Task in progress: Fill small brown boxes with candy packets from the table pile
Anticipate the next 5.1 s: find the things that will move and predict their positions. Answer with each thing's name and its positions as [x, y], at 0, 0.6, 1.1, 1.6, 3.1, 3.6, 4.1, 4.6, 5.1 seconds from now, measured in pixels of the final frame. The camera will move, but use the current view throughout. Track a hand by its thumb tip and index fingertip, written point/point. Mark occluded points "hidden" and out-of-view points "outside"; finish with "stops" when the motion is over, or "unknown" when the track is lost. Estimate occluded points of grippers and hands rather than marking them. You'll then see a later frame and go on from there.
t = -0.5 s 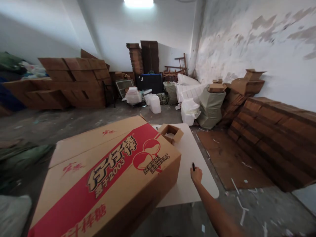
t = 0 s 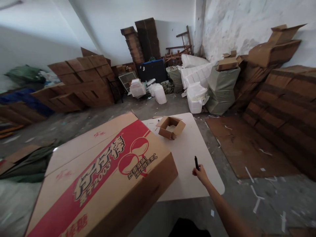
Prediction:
large cardboard carton with red print: [106, 174] [107, 177] [107, 179] [109, 178] [118, 177] [125, 176] [126, 174] [126, 172] [122, 174]
black utility knife: [197, 164] [190, 166] [186, 168] [184, 174] [166, 188] [142, 224] outside outside [162, 213]
right hand: [193, 167]/[194, 167] [190, 168]/[190, 173] [185, 170]/[181, 168] [183, 175]/[180, 176] [163, 186]/[159, 193] [145, 204]/[144, 211] outside outside unknown

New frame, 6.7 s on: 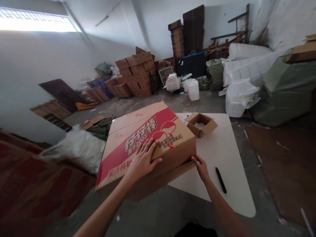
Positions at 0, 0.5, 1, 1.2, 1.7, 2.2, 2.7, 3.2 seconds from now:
large cardboard carton with red print: [147, 148] [149, 145] [146, 146] [144, 148] [146, 153] [162, 149] [153, 146] [124, 169]
left hand: [161, 158]/[158, 141] [173, 153]/[161, 139] [163, 146]/[151, 134] [157, 140]/[145, 131] [150, 134]/[139, 130] [181, 152]/[162, 141] [159, 154]/[153, 135] [113, 174]/[95, 150]
right hand: [192, 157]/[192, 161] [184, 167]/[184, 167] [181, 169]/[180, 173] [179, 175]/[179, 178] [184, 182]/[182, 183] [193, 179]/[191, 181] [157, 184]/[158, 188] [126, 207]/[130, 213]

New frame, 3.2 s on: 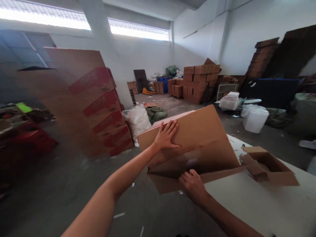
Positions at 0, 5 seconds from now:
large cardboard carton with red print: [190, 150] [171, 107]
left hand: [180, 148]/[177, 124] [171, 106]/[168, 107]
right hand: [182, 179]/[182, 185] [174, 110]/[174, 110]

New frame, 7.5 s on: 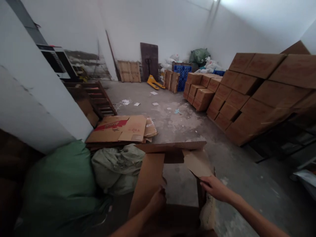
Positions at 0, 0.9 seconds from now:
large cardboard carton with red print: [173, 188] [198, 176]
left hand: [168, 201]/[168, 202] [182, 188]/[179, 195]
right hand: [201, 183]/[204, 190] [207, 168]/[209, 174]

